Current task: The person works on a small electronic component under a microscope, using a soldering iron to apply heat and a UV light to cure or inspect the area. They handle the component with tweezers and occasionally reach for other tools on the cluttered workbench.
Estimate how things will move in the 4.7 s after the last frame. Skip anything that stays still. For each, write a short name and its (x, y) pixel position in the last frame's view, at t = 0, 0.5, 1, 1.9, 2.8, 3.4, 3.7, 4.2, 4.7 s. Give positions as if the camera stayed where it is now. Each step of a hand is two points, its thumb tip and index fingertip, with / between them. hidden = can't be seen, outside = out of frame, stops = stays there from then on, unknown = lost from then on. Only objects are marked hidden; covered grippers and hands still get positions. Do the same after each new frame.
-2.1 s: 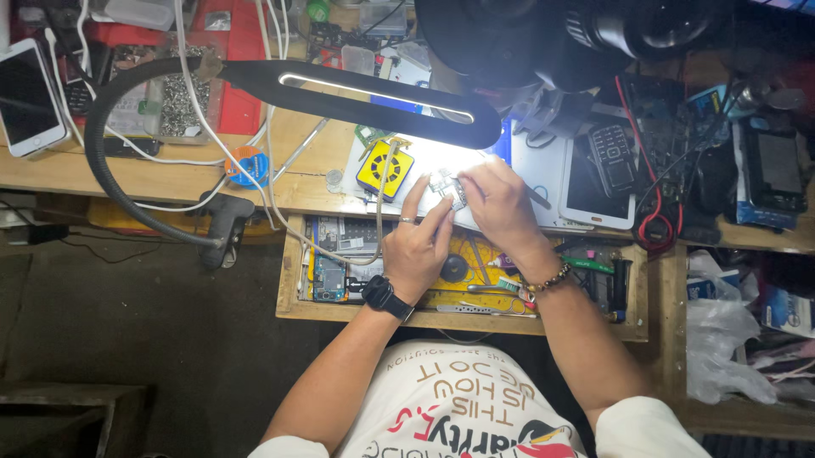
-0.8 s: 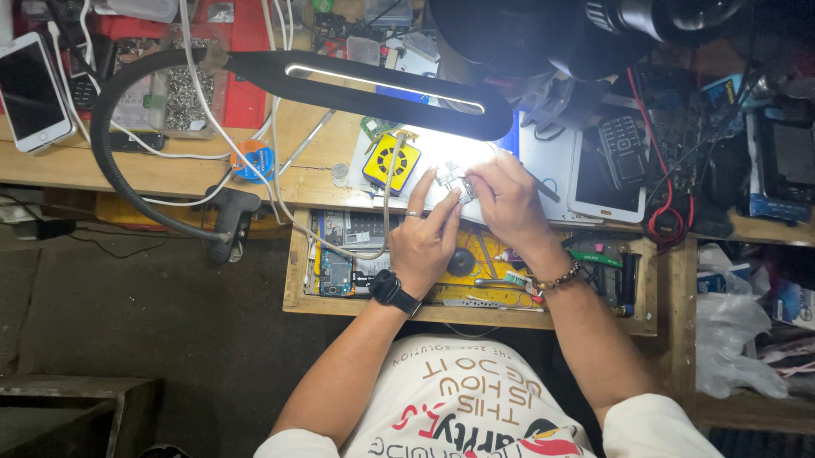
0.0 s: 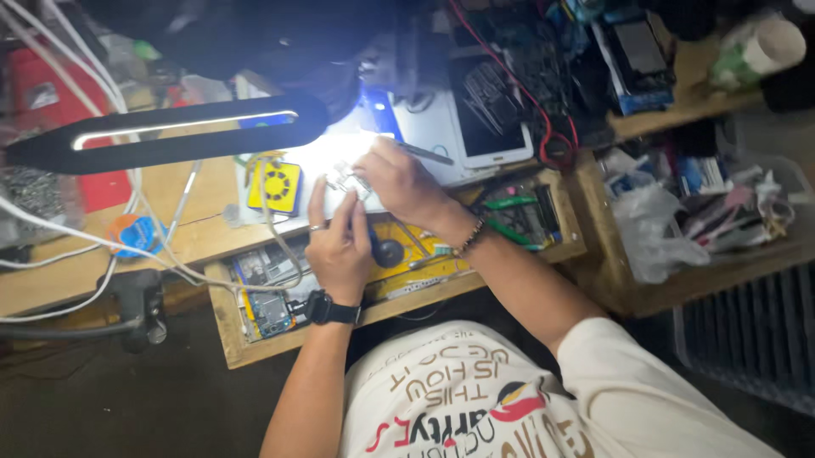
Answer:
small phone circuit board: (348, 183) (341, 175) (342, 179) (347, 184) (340, 179) (341, 183) (338, 184) (340, 182) (333, 196)
left hand: (358, 206)/(354, 192) (351, 201)/(348, 184) (358, 205)/(353, 190) (360, 212)/(353, 193) (342, 223)/(344, 190) (346, 225)/(342, 191) (349, 224)/(343, 190) (346, 225)/(341, 191) (335, 234)/(330, 203)
right hand: (360, 174)/(359, 170) (358, 179)/(354, 171) (354, 168)/(354, 165) (363, 173)/(364, 172) (349, 166)/(345, 163) (347, 172)/(343, 169) (345, 170)/(341, 169) (352, 160)/(350, 158) (355, 172)/(358, 169)

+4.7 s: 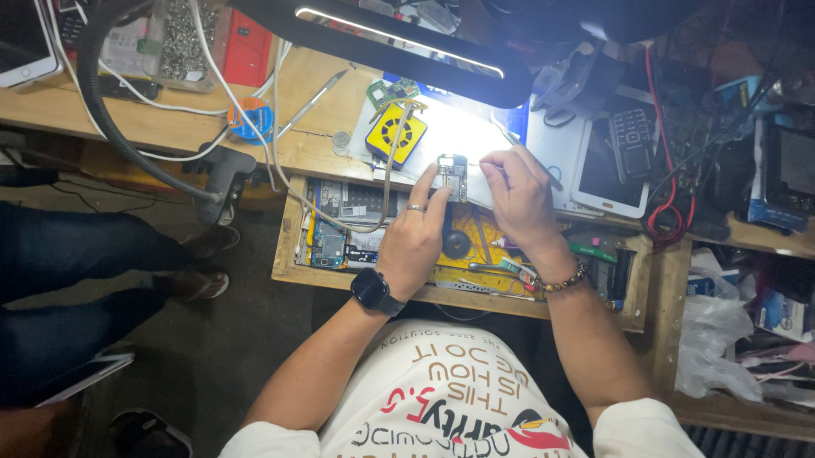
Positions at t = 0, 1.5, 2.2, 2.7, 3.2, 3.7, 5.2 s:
left hand: (433, 213)/(446, 181) (447, 217)/(440, 194) stops
right hand: (485, 164)/(488, 162) (464, 188)/(466, 182) (463, 187)/(463, 181) (462, 188)/(461, 182) (465, 185)/(464, 180) (467, 177)/(468, 172) (471, 181)/(472, 178)

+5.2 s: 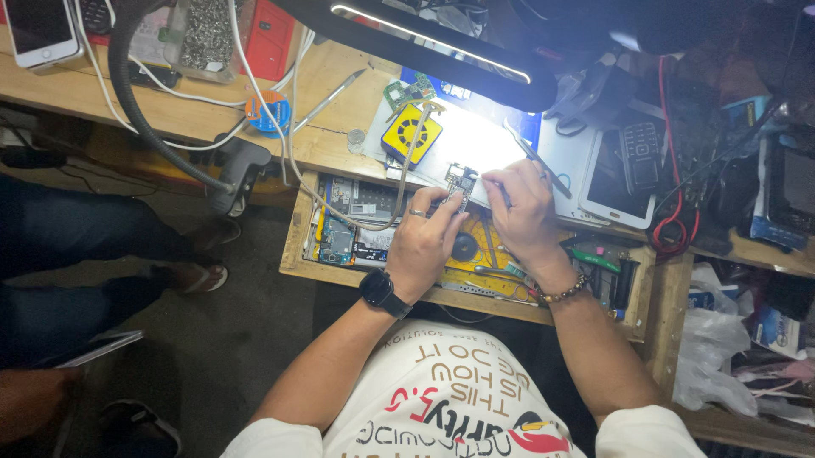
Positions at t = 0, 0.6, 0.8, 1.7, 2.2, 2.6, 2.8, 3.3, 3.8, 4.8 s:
right hand: (486, 181)/(487, 178) (485, 184)/(481, 177) (488, 184)/(483, 176) (495, 182)/(497, 179) (490, 195)/(490, 188) (492, 191)/(493, 187) (486, 195)/(488, 189) (487, 196)/(487, 191) (489, 193)/(488, 188) (812, 141)/(810, 133)

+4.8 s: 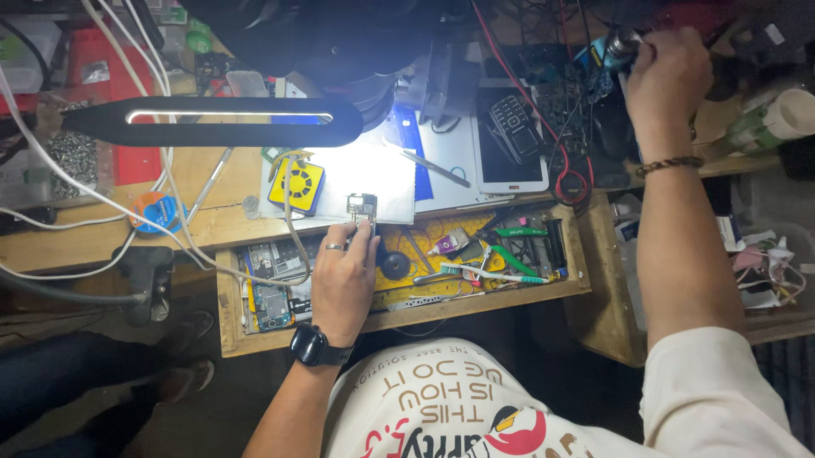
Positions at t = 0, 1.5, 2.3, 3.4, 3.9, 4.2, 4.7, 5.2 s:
right hand: (651, 56)/(646, 49) (383, 211)/(377, 205) (384, 217)/(370, 208) (382, 211)/(373, 203) stops

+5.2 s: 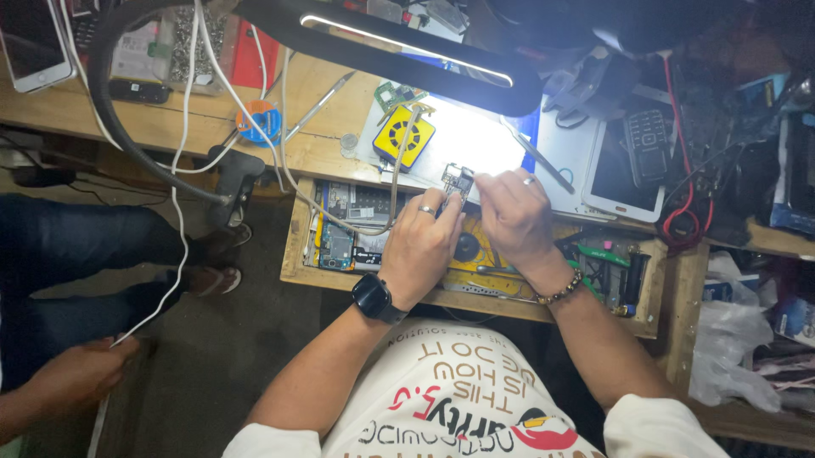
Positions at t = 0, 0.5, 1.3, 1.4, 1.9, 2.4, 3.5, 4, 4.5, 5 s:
small phone circuit board: (457, 183) (467, 159) (457, 165) (458, 167) (459, 175) (464, 182) hidden hidden hidden hidden
left hand: (460, 219)/(458, 197) (484, 195)/(478, 185) (472, 194)/(474, 183) (463, 202)/(475, 183) (461, 209)/(474, 183) (461, 205)/(473, 184) (465, 288)/(477, 264) (383, 293)/(348, 303) (386, 295)/(344, 304) (384, 293)/(341, 303)
right hand: (481, 190)/(476, 180) (539, 258)/(543, 255) (547, 286)/(547, 276) (547, 283)/(548, 273) (490, 169)/(483, 154) (496, 155)/(486, 140) (493, 169)/(498, 156) (488, 171)/(489, 159) stops

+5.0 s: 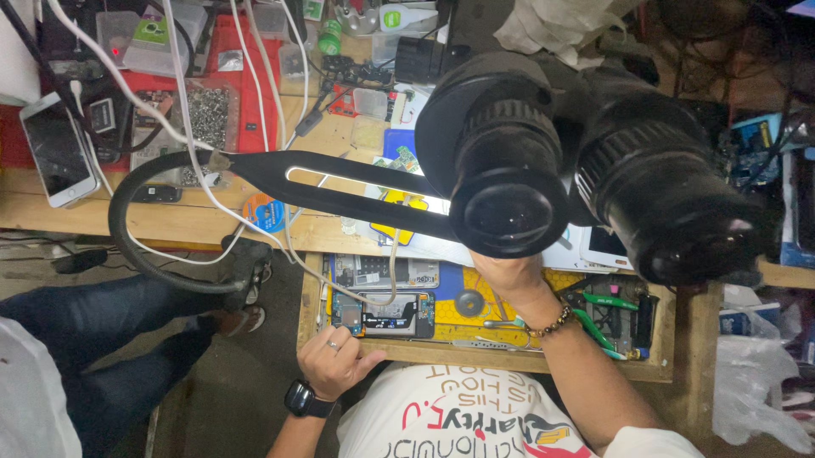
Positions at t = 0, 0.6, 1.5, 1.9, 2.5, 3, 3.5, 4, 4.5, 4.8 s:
yellow square fan with UV lamp: (399, 218) (399, 218) (399, 218) (399, 218) (399, 218) (399, 218) (399, 218) (399, 218) (379, 216) (378, 214)
left hand: (388, 349)/(349, 360) (383, 349)/(346, 359) (367, 335)/(346, 339) (367, 335)/(343, 339) (357, 335)/(336, 340) (362, 344)/(340, 349) (365, 347)/(332, 356) (353, 298)/(331, 291) (379, 251)/(343, 212) (380, 250)/(343, 212)
right hand: (465, 229)/(466, 216) (459, 232)/(463, 226) outside outside outside outside unknown

